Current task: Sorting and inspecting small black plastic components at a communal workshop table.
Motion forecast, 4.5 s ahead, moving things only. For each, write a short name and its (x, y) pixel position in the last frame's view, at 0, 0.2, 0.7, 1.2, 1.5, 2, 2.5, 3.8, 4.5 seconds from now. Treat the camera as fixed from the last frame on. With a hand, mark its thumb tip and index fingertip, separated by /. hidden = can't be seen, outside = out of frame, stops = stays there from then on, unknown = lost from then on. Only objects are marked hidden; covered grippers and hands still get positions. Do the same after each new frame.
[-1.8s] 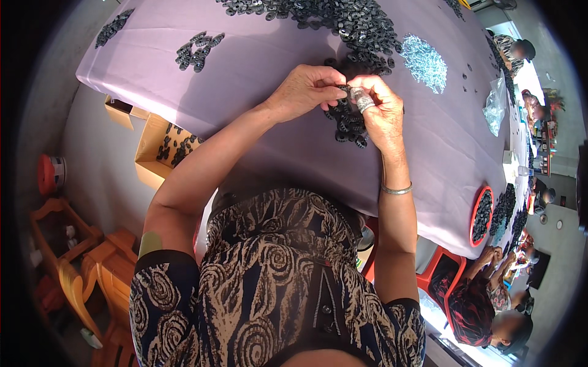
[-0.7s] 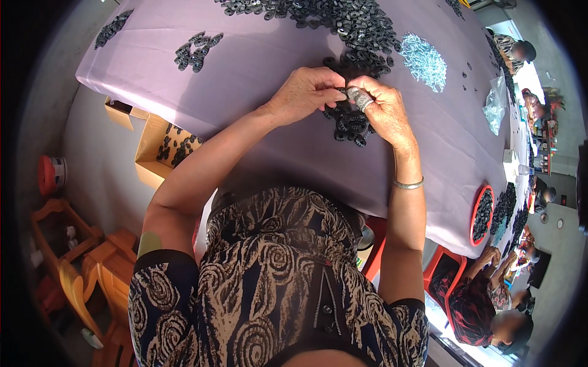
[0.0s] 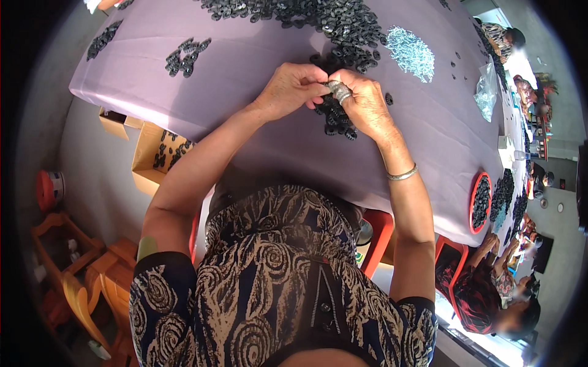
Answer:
small black plastic piece: (326, 84) (330, 81) (343, 81) (339, 76) (279, 59) hidden hidden hidden hidden
left hand: (327, 87)/(329, 85) (330, 87)/(332, 84) (343, 89)/(345, 79) (340, 84)/(344, 75) (276, 63)/(280, 53) (215, 61)/(219, 45) (314, 126)/(312, 88) (329, 87)/(337, 71) (329, 90)/(334, 72)
right hand: (338, 85)/(334, 84) (344, 85)/(337, 82) (350, 71)/(335, 84) (356, 68)/(338, 85) (356, 77)/(354, 85) (384, 86)/(385, 95) (363, 144)/(380, 138) (378, 96)/(384, 89) (429, 96)/(407, 119)

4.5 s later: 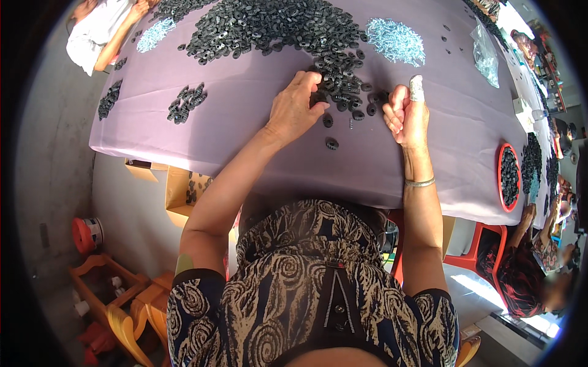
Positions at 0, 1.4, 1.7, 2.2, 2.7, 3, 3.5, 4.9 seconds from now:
small black plastic piece: hidden (321, 81) (317, 79) (310, 77) (306, 75) (300, 70) (301, 70) (314, 73)
left hand: (322, 102)/(322, 83) (321, 86)/(325, 78) (311, 78)/(316, 72) (312, 78)/(314, 71) (309, 78)/(311, 74) (304, 72)/(307, 68) (302, 73)/(305, 71) (317, 78)/(318, 71)
right hand: (419, 79)/(404, 109) (399, 82)/(394, 93) (401, 82)/(396, 83) (375, 100)/(373, 87) (353, 86)/(348, 74) (332, 103)/(329, 87) (363, 71)/(356, 62) (364, 72)/(358, 69)

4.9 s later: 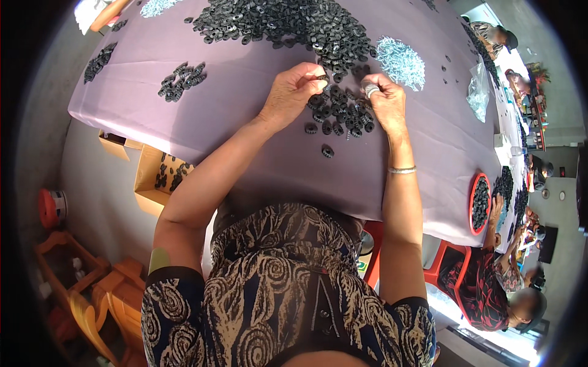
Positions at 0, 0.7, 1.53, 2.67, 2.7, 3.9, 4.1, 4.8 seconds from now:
small black plastic piece: (322, 77) (322, 77) (321, 78) (329, 88) (330, 89) (312, 83) (314, 84) (309, 79)
left hand: (324, 83)/(326, 76) (323, 82)/(326, 76) (322, 82)/(326, 79) (329, 95)/(332, 90) (329, 95)/(333, 90) (313, 88)/(317, 81) (313, 88)/(317, 81) (311, 83)/(313, 77)
right hand: (367, 86)/(361, 82) (374, 93)/(369, 86) (364, 108)/(359, 101) (347, 96)/(347, 91) (347, 97)/(348, 92) (382, 89)/(381, 86) (389, 91)/(387, 88) (423, 92)/(405, 110)

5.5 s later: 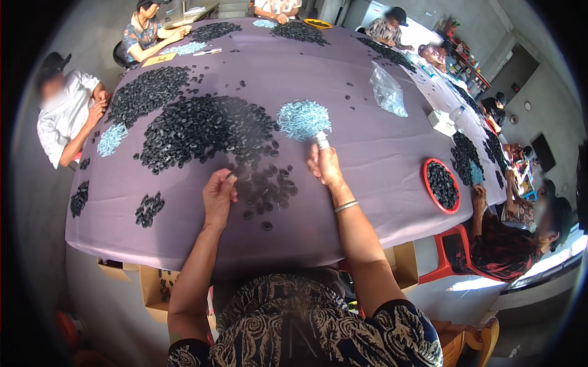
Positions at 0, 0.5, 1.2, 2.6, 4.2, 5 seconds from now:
small black plastic piece: (229, 175) (235, 173) (236, 171) (239, 169) hidden (256, 178)
right hand: (322, 133)/(319, 156) (325, 133)/(322, 152) (320, 137)/(323, 153) (275, 186)/(272, 182) (282, 185)/(277, 181) (276, 172)/(272, 166)

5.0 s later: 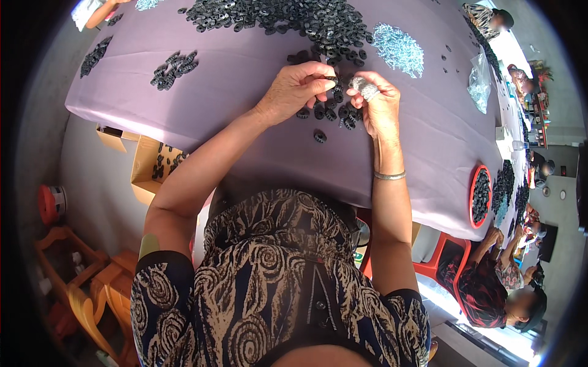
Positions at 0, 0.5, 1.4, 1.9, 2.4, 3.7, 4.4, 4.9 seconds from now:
small black plastic piece: (330, 78) (333, 82) (334, 80) (333, 85) (332, 88) (341, 84) (349, 103) (284, 69)
left hand: (329, 83)/(334, 80) (331, 84)/(338, 80) (331, 84)/(336, 81) (331, 88)/(336, 84) (331, 92)/(337, 87) (336, 88)/(342, 84) (350, 108)/(357, 101) (280, 74)/(286, 65)
right hand: (354, 83)/(354, 75) (343, 84)/(343, 80) (346, 83)/(346, 76) (344, 86)/(342, 81) (342, 92)/(340, 86) (363, 76)/(345, 85) (363, 99)/(344, 111) (386, 84)/(385, 89)

